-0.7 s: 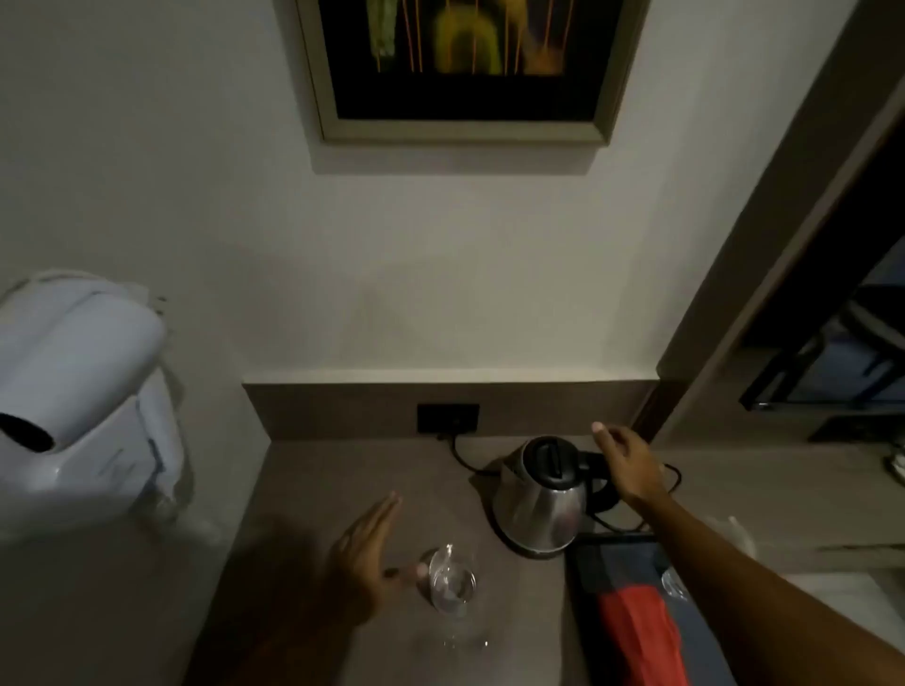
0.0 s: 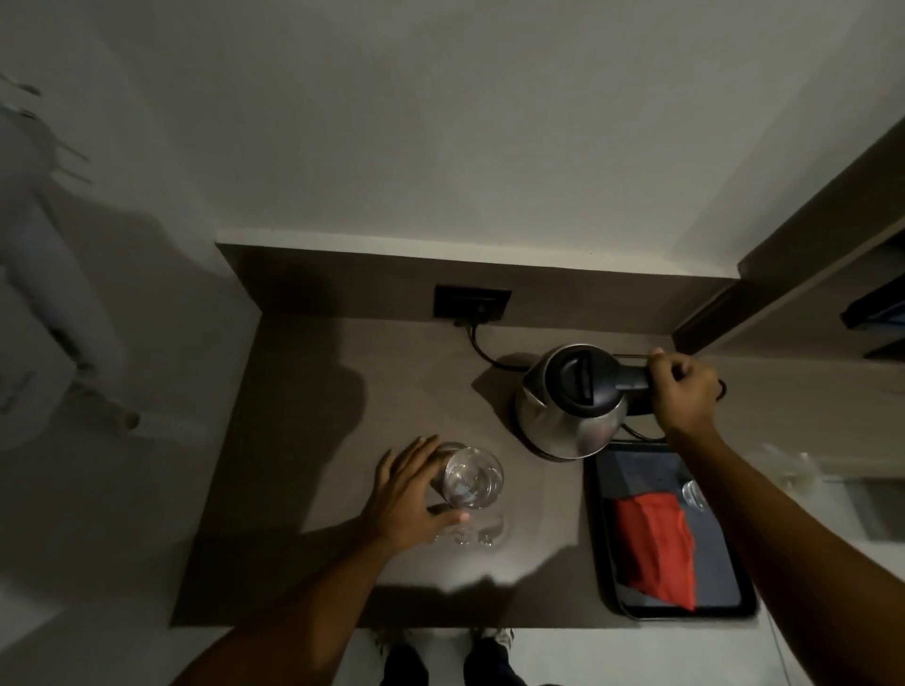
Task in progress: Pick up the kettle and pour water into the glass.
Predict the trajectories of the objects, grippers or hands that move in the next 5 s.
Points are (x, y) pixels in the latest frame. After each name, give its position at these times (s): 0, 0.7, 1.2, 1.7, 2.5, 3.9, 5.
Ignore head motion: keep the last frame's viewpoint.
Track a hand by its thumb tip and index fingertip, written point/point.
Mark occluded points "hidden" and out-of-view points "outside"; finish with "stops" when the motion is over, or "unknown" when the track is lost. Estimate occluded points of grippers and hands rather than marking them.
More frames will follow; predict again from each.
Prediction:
steel electric kettle: (577, 400) (554, 424) (549, 427) (550, 420) (564, 417) (565, 411) (563, 420)
right hand: (655, 349)/(650, 386) (573, 373)/(589, 401) (549, 387)/(573, 410) (547, 382)/(573, 405) (555, 371)/(582, 391) (541, 368)/(582, 380) (633, 360)/(625, 387)

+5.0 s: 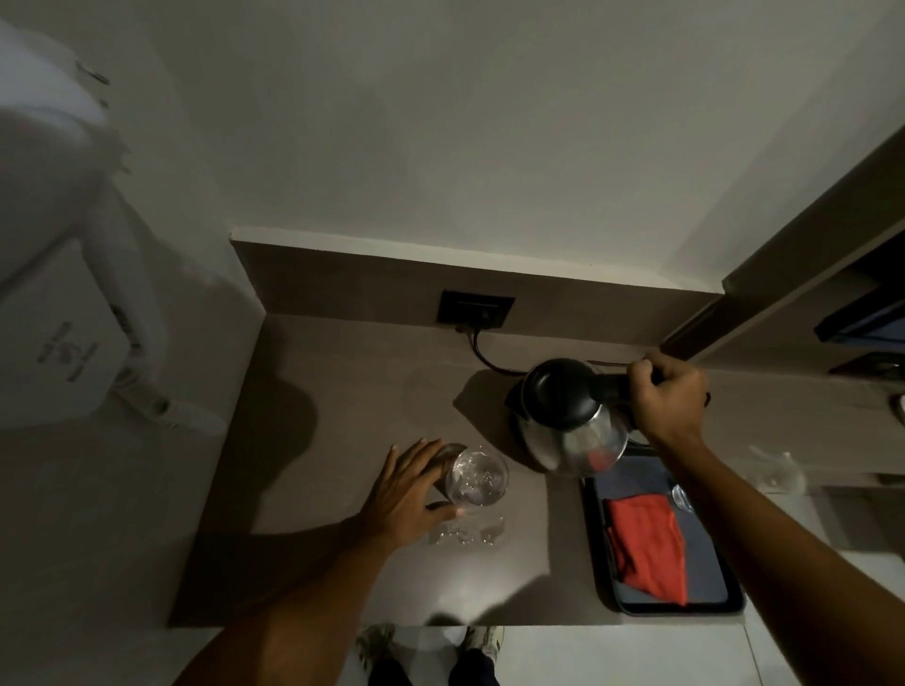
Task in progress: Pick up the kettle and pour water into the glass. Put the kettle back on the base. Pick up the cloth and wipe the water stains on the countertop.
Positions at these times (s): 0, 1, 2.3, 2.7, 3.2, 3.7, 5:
steel electric kettle: (571, 417) (578, 403) stops
red cloth: (648, 546) (648, 546) (644, 519) (537, 491) (479, 545) (397, 507) (505, 532)
left hand: (462, 510)/(449, 451) (462, 508)/(451, 455) (379, 544)/(353, 488) (372, 545)/(349, 487) stops
right hand: (637, 362)/(630, 386) (666, 376)/(661, 393) (635, 545)/(652, 508) (524, 524)/(541, 476) (454, 615)/(473, 544) (388, 553)/(397, 497) (486, 581)/(501, 532)

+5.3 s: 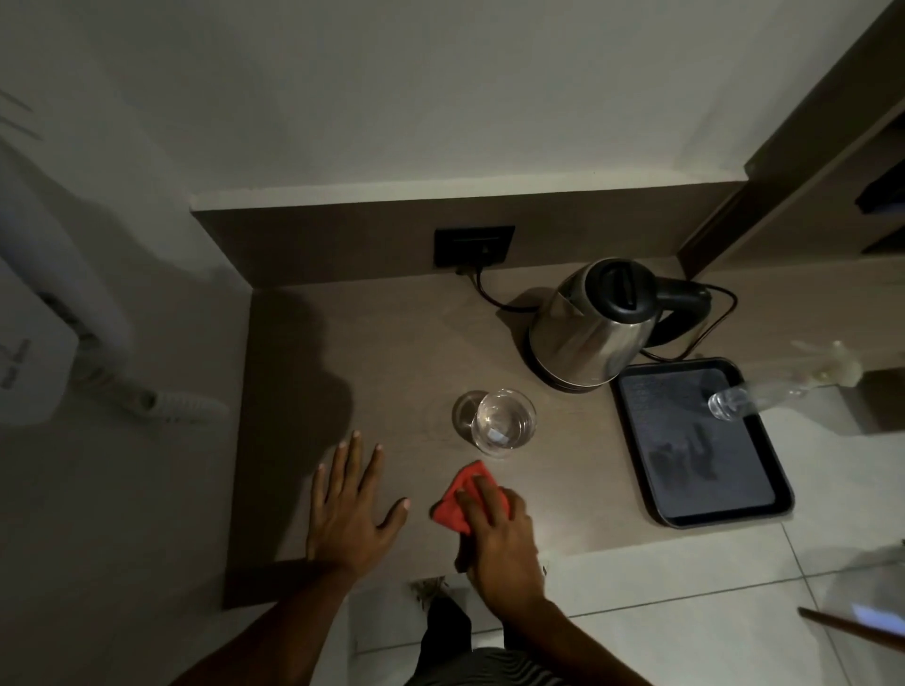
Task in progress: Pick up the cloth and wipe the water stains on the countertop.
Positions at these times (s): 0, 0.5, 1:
red cloth: (468, 499) (628, 472) (682, 438)
right hand: (459, 589)/(460, 506) (634, 495)/(627, 463) (670, 461)/(694, 420)

